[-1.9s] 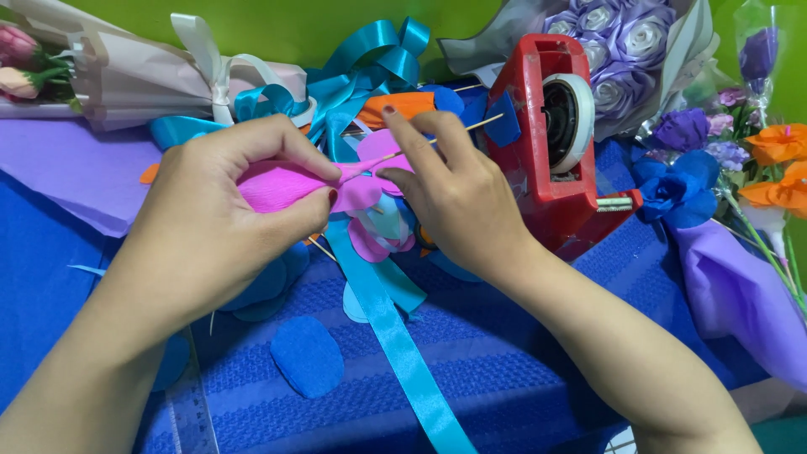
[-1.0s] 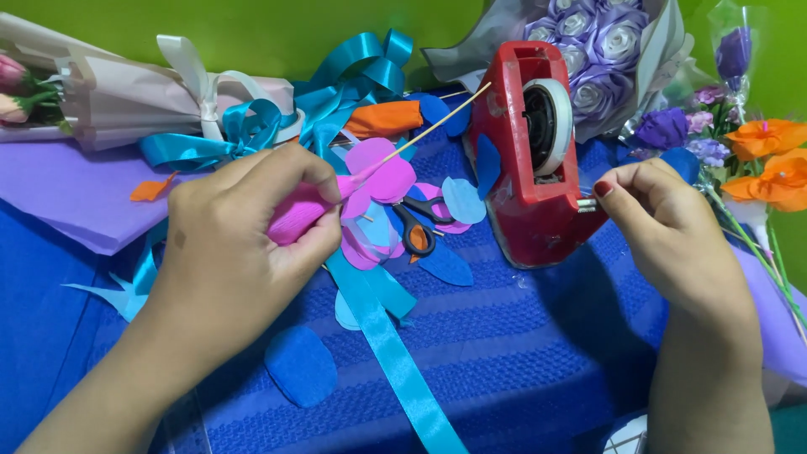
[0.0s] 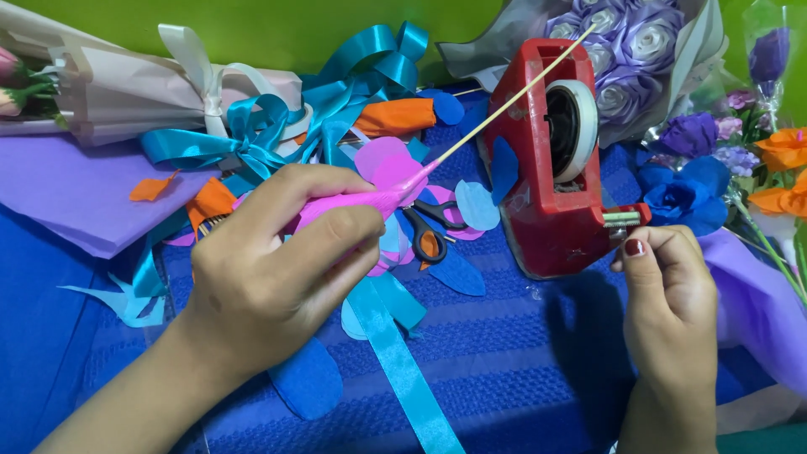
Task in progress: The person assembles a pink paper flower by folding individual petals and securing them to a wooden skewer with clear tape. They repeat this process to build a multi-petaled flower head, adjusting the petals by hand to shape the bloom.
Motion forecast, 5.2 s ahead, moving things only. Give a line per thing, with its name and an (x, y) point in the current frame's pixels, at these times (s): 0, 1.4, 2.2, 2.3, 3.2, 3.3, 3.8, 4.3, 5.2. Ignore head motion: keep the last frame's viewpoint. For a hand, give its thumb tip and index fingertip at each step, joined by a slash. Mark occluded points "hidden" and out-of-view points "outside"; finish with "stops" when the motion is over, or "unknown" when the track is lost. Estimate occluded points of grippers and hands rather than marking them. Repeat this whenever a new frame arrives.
pink paper flower on wooden skewer: (372, 204) (428, 283) (411, 277) (402, 259) (362, 213) (367, 216) (364, 218) (367, 206) (367, 211)
left hand: (379, 221)/(376, 223) (419, 305)/(411, 325) (427, 317)/(418, 307) (415, 292)/(410, 292) (373, 205)/(369, 212) (376, 210)/(376, 219) (385, 222)/(378, 215) (384, 215)/(366, 202) (385, 218)/(370, 204)
right hand: (637, 237)/(621, 258) (507, 336)/(518, 330) (445, 272)/(478, 252) (430, 245)/(456, 231) (418, 203)/(397, 205) (405, 209)/(393, 212) (410, 207)/(409, 191) (651, 170)/(653, 174) (653, 244)/(638, 254)

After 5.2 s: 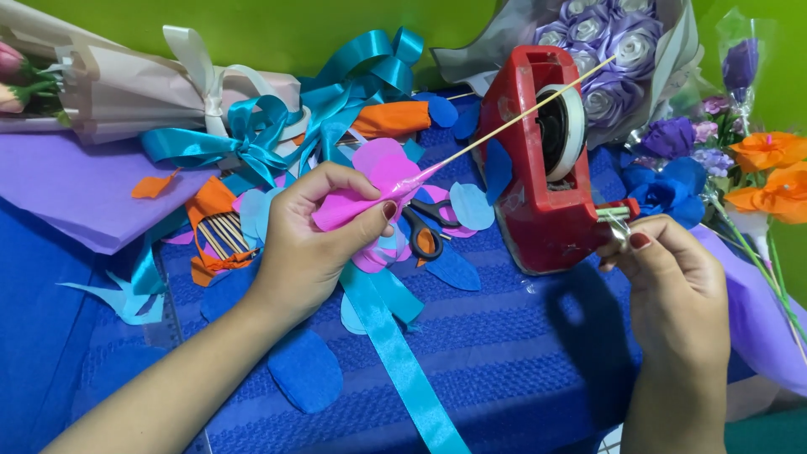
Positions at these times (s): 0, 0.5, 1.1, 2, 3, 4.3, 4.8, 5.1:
pink paper flower on wooden skewer: (372, 203) (375, 202) (374, 203) (407, 240) (444, 306) (428, 268) (429, 258) (427, 257)
piece of clear tape: (619, 231) (627, 244) (609, 230) hidden hidden (463, 250) (463, 268) (464, 254)
left hand: (389, 210)/(375, 197) (390, 209)/(376, 198) (390, 210)/(378, 199) (423, 247)/(416, 245) (453, 365)/(445, 324) (442, 284)/(438, 280) (443, 279)/(430, 268) (441, 278)/(425, 263)
right hand: (639, 236)/(625, 246) (648, 247)/(639, 248) (616, 227)/(615, 249) (621, 290)/(609, 286) (464, 285)/(506, 321) (473, 304)/(457, 270) (474, 277)/(471, 277) (492, 276)/(485, 269)

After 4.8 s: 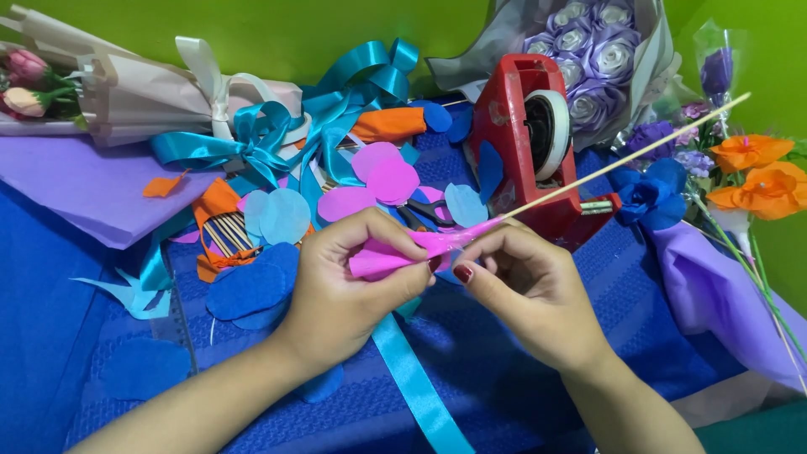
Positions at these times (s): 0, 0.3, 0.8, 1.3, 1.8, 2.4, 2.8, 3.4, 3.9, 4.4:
pink paper flower on wooden skewer: (419, 248) (416, 246) (421, 254) (432, 269) (430, 264) (365, 193) (366, 163) (399, 211) (386, 220) (401, 219)
left hand: (432, 268)/(419, 257) (429, 266)/(415, 252) (439, 272)/(425, 259) (444, 277)/(428, 259) (365, 198)/(390, 200) (304, 188)/(346, 215) (335, 188)/(354, 209) (360, 235)/(384, 232) (388, 251)/(395, 226) (376, 221)/(399, 197)
right hand: (462, 267)/(459, 267) (478, 265)/(472, 259) (470, 267)/(468, 262) (472, 272)/(510, 254) (474, 238)/(470, 236) (400, 178)/(383, 166) (407, 150)/(403, 134) (394, 194)/(346, 164) (407, 210)/(361, 164) (407, 193)/(382, 169)

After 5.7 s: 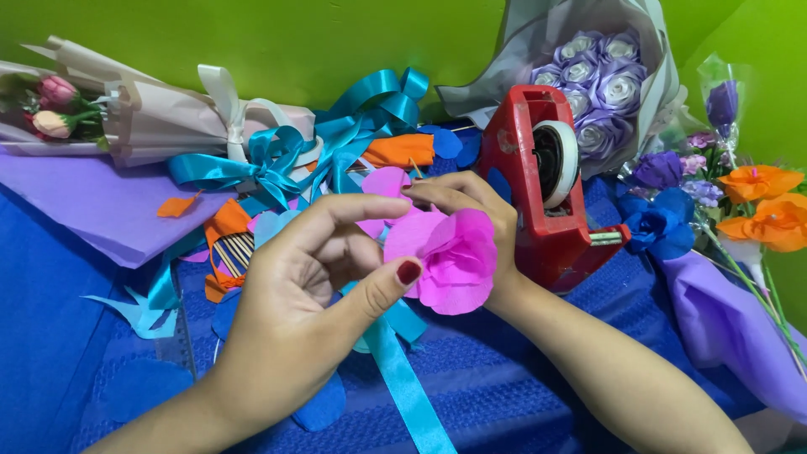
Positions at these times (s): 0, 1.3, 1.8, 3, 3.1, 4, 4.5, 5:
pink paper flower on wooden skewer: (441, 256) (413, 250) (439, 246) (427, 242) (421, 246) (457, 226) (460, 217) (464, 231)
left hand: (410, 267)/(407, 210) (429, 284)/(432, 268) (430, 306)/(420, 312) (420, 327)/(446, 304) (425, 316)/(447, 294) (425, 281)/(422, 285) (422, 289)/(422, 274) (399, 261)/(405, 263)
right hand: (409, 217)/(410, 192) (415, 224)/(410, 198) (423, 225)/(437, 205) (429, 211)/(435, 190) (422, 212)/(425, 198) (425, 237)/(424, 204) (423, 239)/(423, 206) (411, 228)/(413, 197)

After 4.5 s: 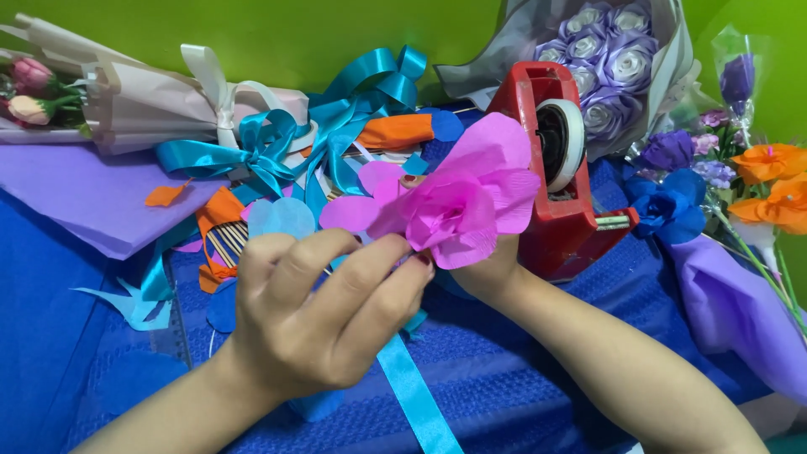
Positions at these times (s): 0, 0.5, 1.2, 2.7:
pink paper flower on wooden skewer: (460, 204) (465, 219) (443, 221) (422, 224)
left hand: (418, 282)/(419, 266) (394, 253)/(400, 255) (381, 238)/(410, 238) (406, 251)/(394, 228)
right hand: (422, 228)/(421, 193) (409, 217)/(411, 184) (415, 218)/(417, 187) (406, 220)/(418, 189)

